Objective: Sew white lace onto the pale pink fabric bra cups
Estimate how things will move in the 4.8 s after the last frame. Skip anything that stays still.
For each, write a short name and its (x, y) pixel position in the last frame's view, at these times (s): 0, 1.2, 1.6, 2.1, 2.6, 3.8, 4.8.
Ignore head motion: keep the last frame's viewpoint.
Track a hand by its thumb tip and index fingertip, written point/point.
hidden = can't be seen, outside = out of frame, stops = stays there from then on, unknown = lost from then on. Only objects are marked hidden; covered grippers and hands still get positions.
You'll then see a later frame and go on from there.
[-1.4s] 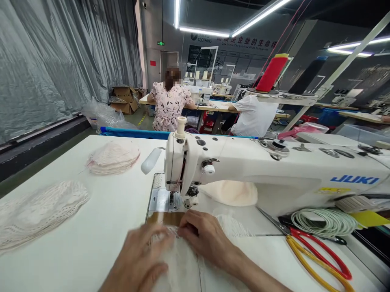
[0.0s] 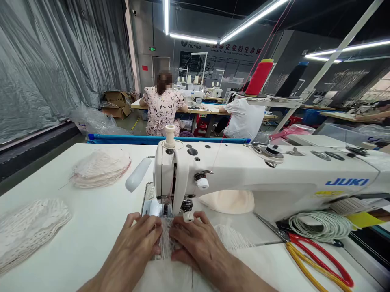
white lace bra cup piece: (166, 255) (165, 228) (165, 226) (165, 225) (162, 228) (159, 222) (163, 218)
left hand: (156, 234)/(166, 237) (171, 238)/(166, 248) (168, 234)/(165, 247) (162, 240)/(171, 248) (162, 249)/(173, 254) (161, 248)/(170, 251) unknown
right hand: (168, 253)/(172, 236) (183, 236)/(179, 244) (183, 237)/(180, 248) (185, 240)/(183, 254) (185, 248)/(187, 263) (173, 262)/(178, 258) (180, 238)/(188, 233)

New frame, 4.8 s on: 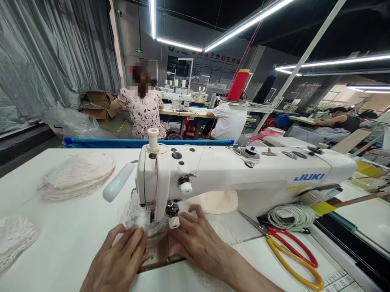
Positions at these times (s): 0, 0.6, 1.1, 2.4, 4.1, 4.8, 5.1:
right hand: (167, 245)/(176, 238) (164, 251)/(171, 232) (166, 238)/(178, 233) (164, 251)/(162, 225) unknown

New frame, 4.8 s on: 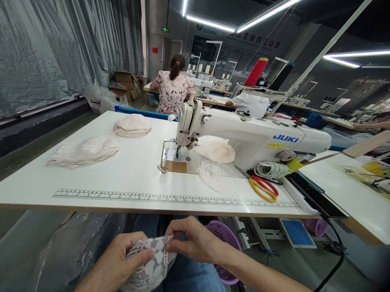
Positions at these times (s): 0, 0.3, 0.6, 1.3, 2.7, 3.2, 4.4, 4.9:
white lace bra cup piece: (151, 261) (154, 248) (144, 190) (163, 166) (157, 156) (158, 152) (154, 150) (175, 158)
left hand: (154, 247)/(140, 260) (154, 237)/(152, 250) (162, 167)/(157, 170) (172, 140)/(173, 147) (173, 153)/(181, 155) (177, 155)/(183, 158) (169, 154)/(175, 145) unknown
right hand: (166, 249)/(166, 245) (171, 241)/(172, 242) (176, 181)/(179, 187) (182, 163)/(177, 164) (185, 164)/(181, 162) (182, 169)/(181, 162) (176, 183)/(180, 178) (215, 177)/(214, 179)

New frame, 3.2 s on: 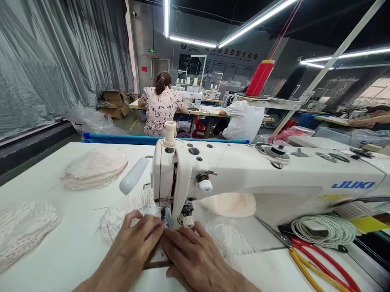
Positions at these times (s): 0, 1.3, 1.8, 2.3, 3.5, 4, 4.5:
white lace bra cup piece: (127, 214) (124, 206) (155, 228) (208, 267) outside stops
white lace bra cup piece: (232, 243) (232, 243) (222, 257) outside hidden hidden hidden
left hand: (155, 230)/(166, 230) (145, 217)/(153, 198) unknown
right hand: (164, 269)/(162, 242) outside (231, 275)/(231, 285) unknown

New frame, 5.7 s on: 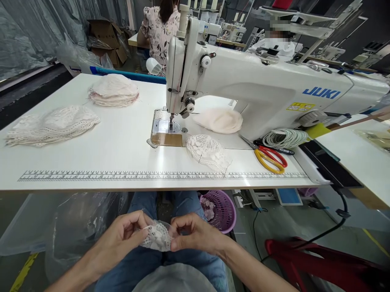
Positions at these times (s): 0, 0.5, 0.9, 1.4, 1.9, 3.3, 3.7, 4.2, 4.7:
white lace bra cup piece: (157, 236) (158, 238) (158, 247) (157, 246) (151, 234) (163, 137) (166, 125) (163, 119) (163, 118)
left hand: (151, 226)/(142, 240) (157, 240)/(160, 219) (161, 238)/(164, 247) (159, 240)/(162, 242) (154, 223)/(157, 224) (164, 129)/(168, 136) (164, 121)/(167, 128) (168, 126)/(173, 134) (169, 126)/(177, 131)
right hand: (171, 249)/(171, 245) (169, 249)/(178, 246) (169, 252)/(179, 248) (161, 245)/(170, 242) (161, 227)/(171, 227) (169, 142)/(170, 137) (172, 137)/(173, 132) (177, 136)/(175, 132) (176, 140)/(176, 136)

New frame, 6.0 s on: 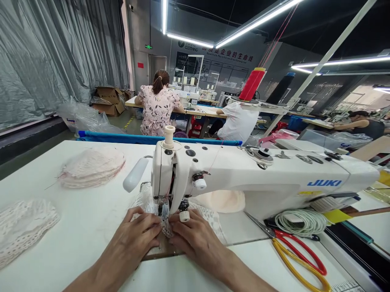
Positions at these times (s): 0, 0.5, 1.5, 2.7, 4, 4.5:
white lace bra cup piece: (202, 225) (201, 220) (202, 217) (203, 219) (207, 218) (211, 225)
white lace bra cup piece: (141, 209) (138, 208) (138, 206) (138, 207) (140, 203) (132, 222)
left hand: (159, 229)/(166, 230) (150, 225)/(163, 230) (161, 230)/(164, 225) (160, 228)/(165, 229) (156, 222)/(163, 214) (137, 239)/(153, 224)
right hand: (170, 235)/(174, 237) (171, 226)/(165, 222) (170, 229)/(167, 227) (168, 231)/(166, 224) (167, 238)/(169, 227) (174, 250)/(179, 232)

